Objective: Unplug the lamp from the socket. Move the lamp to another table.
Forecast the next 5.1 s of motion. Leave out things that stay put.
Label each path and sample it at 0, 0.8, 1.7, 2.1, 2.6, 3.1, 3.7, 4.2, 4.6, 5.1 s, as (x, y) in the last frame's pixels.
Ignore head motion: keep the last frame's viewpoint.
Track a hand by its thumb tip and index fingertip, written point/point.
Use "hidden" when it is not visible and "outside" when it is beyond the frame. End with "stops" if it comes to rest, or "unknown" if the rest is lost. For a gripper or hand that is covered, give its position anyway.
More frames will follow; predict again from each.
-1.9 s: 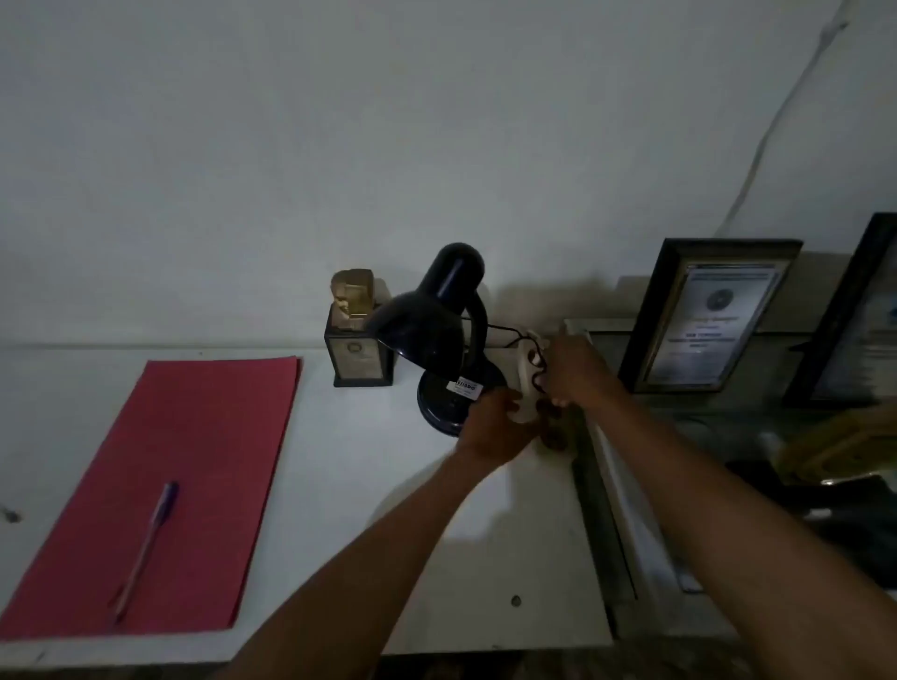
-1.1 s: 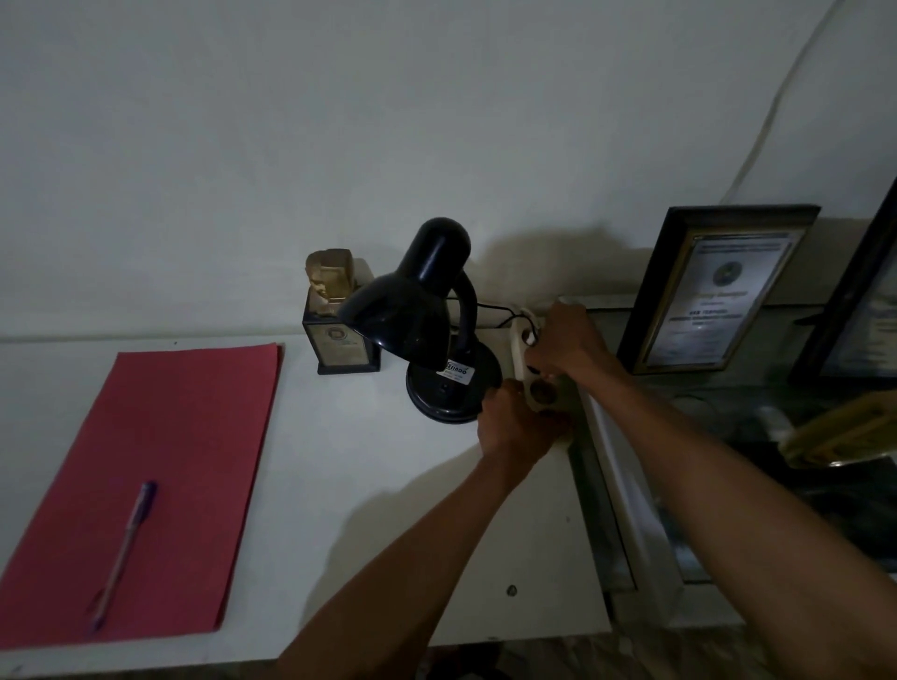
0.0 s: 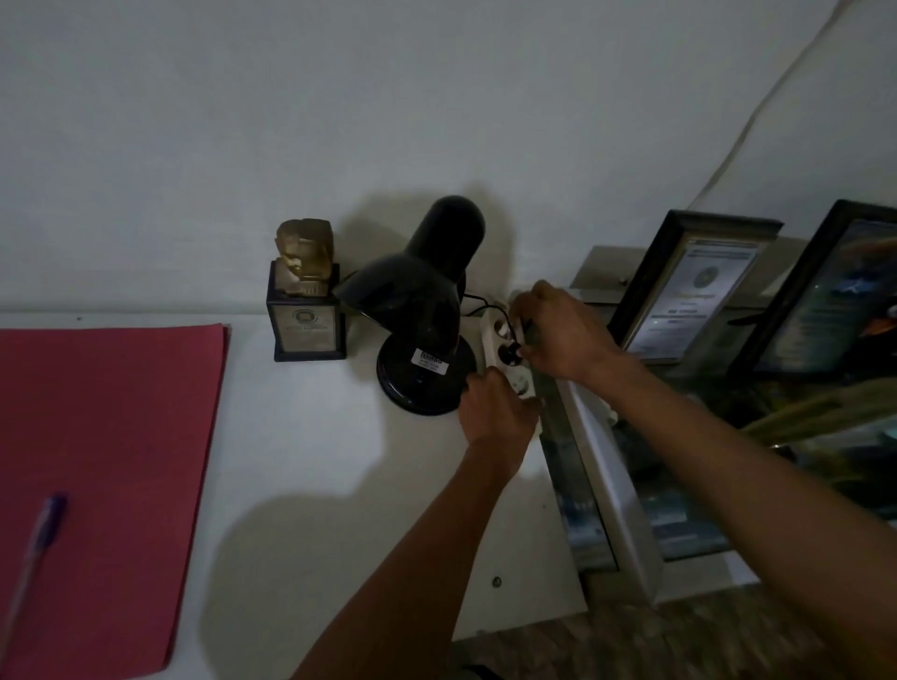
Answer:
black desk lamp: (425, 304) (425, 304) (425, 304) (425, 304) (406, 308) (412, 309) (411, 305) (412, 304) (421, 263) (420, 121)
black lamp plug with cord: (510, 353) (509, 342) (467, 397) (460, 405) (431, 415) (455, 405) (447, 436) (456, 434) (478, 396) (523, 326)
left hand: (540, 399)/(502, 383) (538, 397)/(504, 385) (473, 367)/(472, 377) (468, 379)/(472, 381) (428, 386)/(437, 386) (436, 361)/(438, 365) (457, 395)/(440, 334) (470, 409)/(436, 329) (468, 410)/(446, 315) (460, 358)/(416, 251)
right hand: (522, 351)/(520, 320) (527, 333)/(515, 327) (488, 385)/(463, 379) (484, 326)/(492, 291) (426, 327)/(436, 331) (461, 365)/(457, 354) (466, 405)/(458, 374) (473, 406)/(461, 388) (489, 364)/(493, 322) (553, 280)/(551, 234)

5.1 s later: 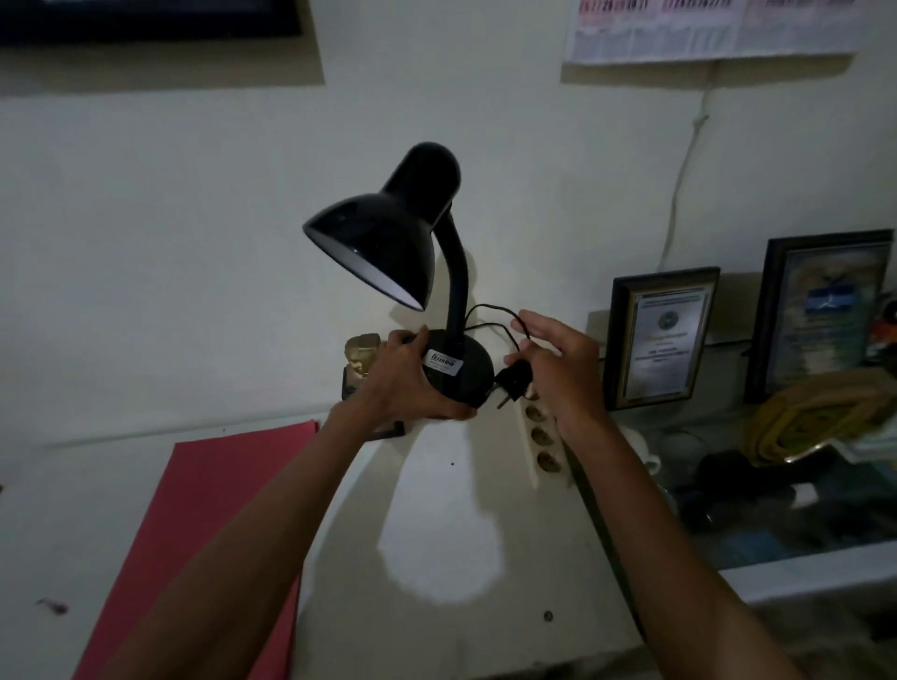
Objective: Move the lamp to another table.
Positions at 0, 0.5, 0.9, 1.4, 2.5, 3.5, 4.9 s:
black desk lamp: (413, 268) (427, 308) (528, 507) outside outside outside hidden
black lamp plug with cord: (513, 380) (565, 495) outside outside outside outside hidden
left hand: (472, 410)/(436, 341) (487, 498)/(457, 390) outside/(543, 554) outside outside outside unknown
right hand: (526, 344)/(517, 313) (582, 446)/(578, 412) (706, 679)/(685, 624) outside outside outside unknown

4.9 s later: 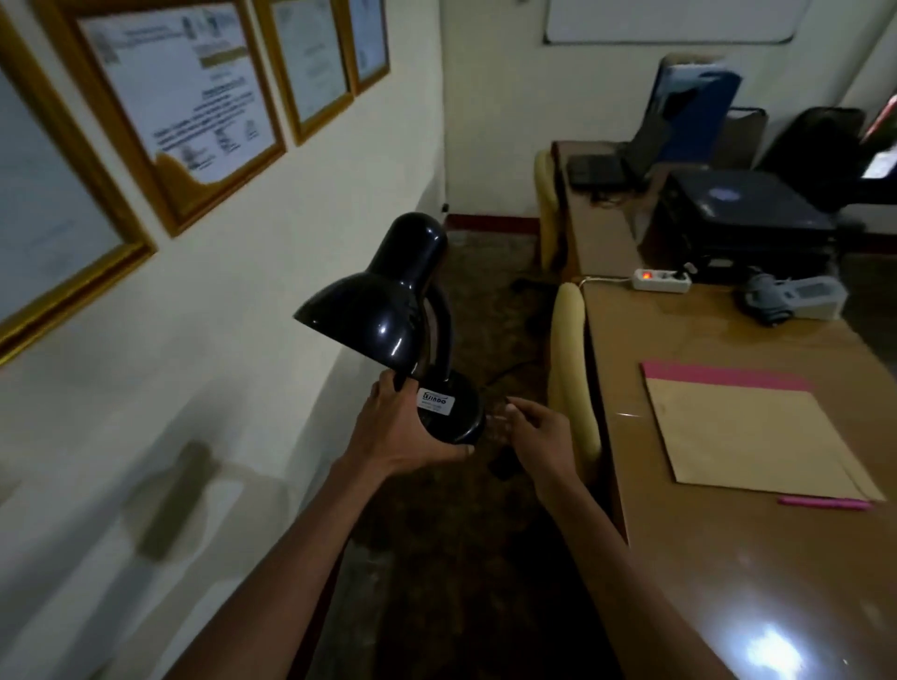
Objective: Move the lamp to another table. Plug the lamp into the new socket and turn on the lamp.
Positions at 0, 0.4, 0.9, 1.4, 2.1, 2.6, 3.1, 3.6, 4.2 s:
black desk lamp: (402, 325) (461, 216) (533, 129) (602, 134) (668, 234) (671, 275) (669, 287) (682, 273) (682, 273)
black lamp plug with cord: (506, 461) (538, 342) (594, 230) (678, 183) (768, 236) (758, 282) (764, 279) (765, 213) (684, 168)
left hand: (473, 448)/(427, 371) (498, 320)/(468, 262) (544, 220)/(527, 178) (613, 218)/(606, 183) (692, 303)/(668, 266) (694, 338)/(673, 301) (689, 347)/(671, 296) (620, 237)/(628, 230) (700, 145)/(694, 136)
right hand: (511, 405)/(506, 397) (555, 298)/(550, 296) (614, 198)/(609, 193) (701, 148)/(698, 140) (790, 203)/(784, 194) (780, 256)/(778, 246) (786, 251)/(780, 242) (782, 179)/(776, 168) (692, 138)/(690, 134)

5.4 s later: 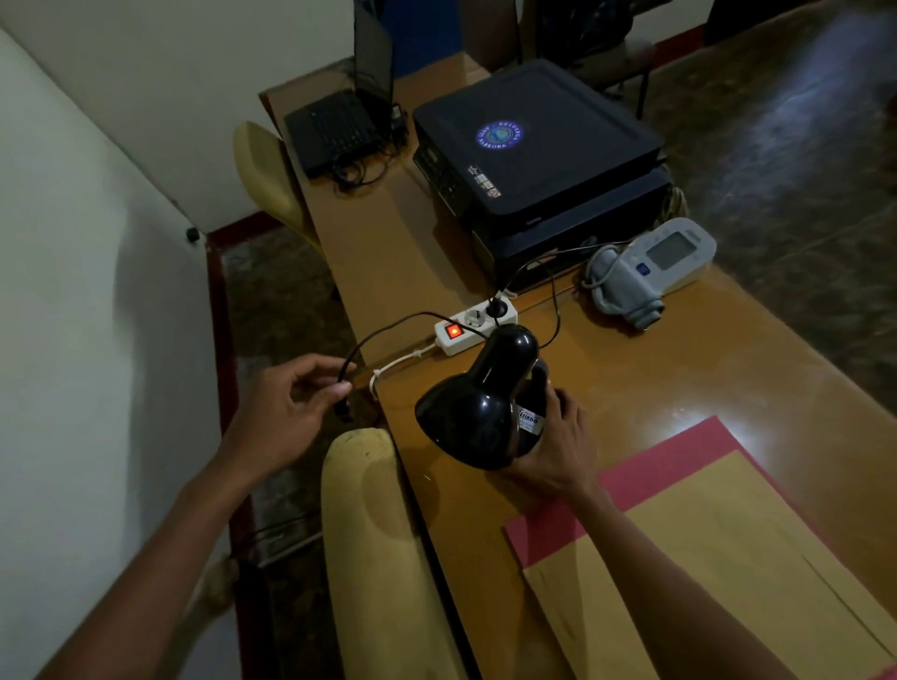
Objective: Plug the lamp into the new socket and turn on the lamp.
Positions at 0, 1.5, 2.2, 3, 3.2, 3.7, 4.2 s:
black desk lamp: (488, 404) (734, 294) (741, 302) (777, 324) stops
black lamp plug with cord: (341, 405) (496, 352) (465, 363) (458, 316) (459, 321) (470, 307) (475, 316)
left hand: (344, 387)/(354, 364) (482, 328)/(493, 303) (452, 332)/(456, 309) (469, 301)/(468, 291) (470, 321)/(467, 309) (479, 305)/(472, 299) (472, 320)/(475, 302)
right hand: (488, 455)/(543, 379) (698, 374)/(718, 310) (697, 383)/(736, 338) (488, 262)/(484, 251) (489, 275)/(485, 264) (518, 290)/(512, 279) (523, 295)/(515, 287)

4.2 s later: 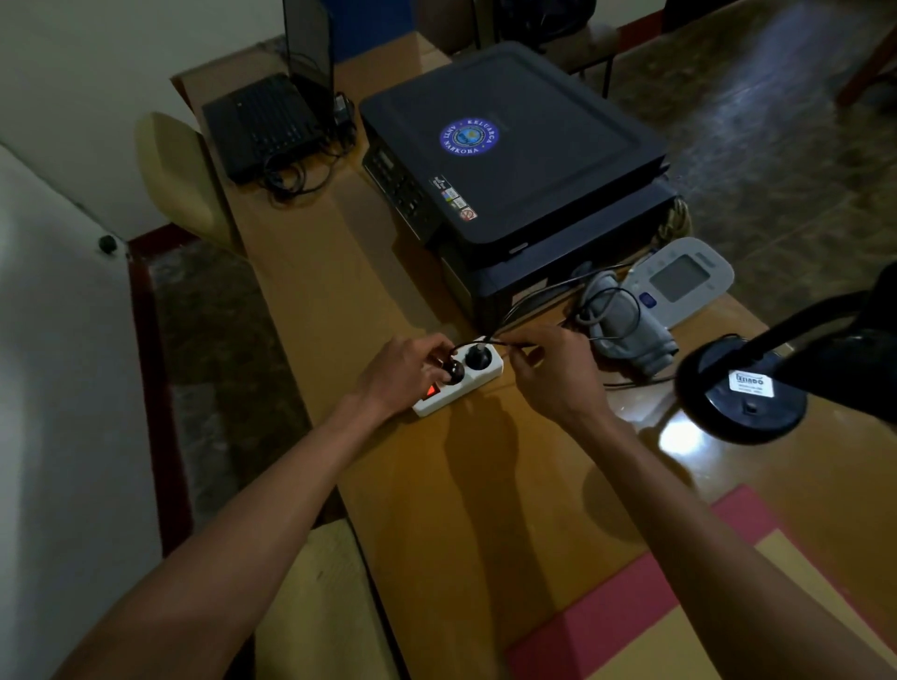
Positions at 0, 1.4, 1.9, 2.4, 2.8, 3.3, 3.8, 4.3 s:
left hand: (448, 376)/(451, 351) (439, 369)/(446, 359) (439, 367)/(449, 353) (437, 361)/(443, 356) (436, 360)/(443, 355) (583, 356)/(594, 338) (588, 371)/(598, 359) (597, 387)/(611, 354)
right hand: (513, 349)/(502, 337) (488, 356)/(481, 344) (484, 370)/(487, 350) (454, 377)/(462, 358) (464, 382)/(466, 367) (661, 406)/(674, 392) (681, 399)/(757, 399) (689, 406)/(746, 393)

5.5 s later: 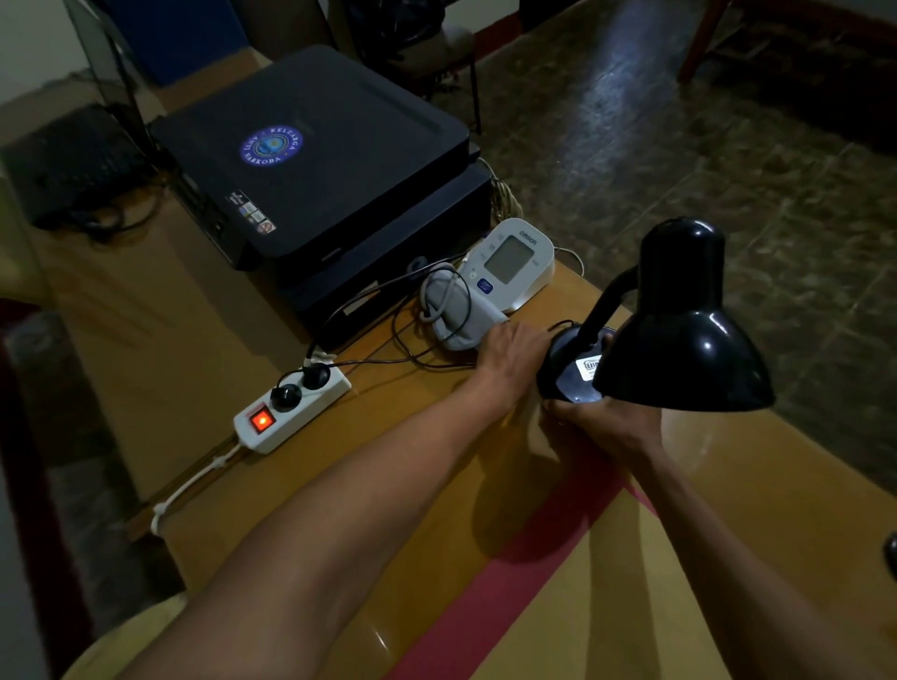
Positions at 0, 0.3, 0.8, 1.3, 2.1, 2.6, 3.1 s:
black desk lamp: (666, 334) (644, 321) (631, 312) (605, 316) stops
left hand: (535, 338)/(538, 337) (521, 376)/(520, 369) (502, 411)/(514, 374) (473, 474)/(469, 423) (474, 503)/(440, 436) (474, 507)/(439, 446) (470, 507)/(443, 452)
right hand: (548, 403)/(589, 381) (538, 390)/(591, 369) (554, 391)/(613, 351) (566, 416)/(592, 372) (594, 427)/(591, 376) (601, 435)/(594, 374) (588, 436)/(593, 374)

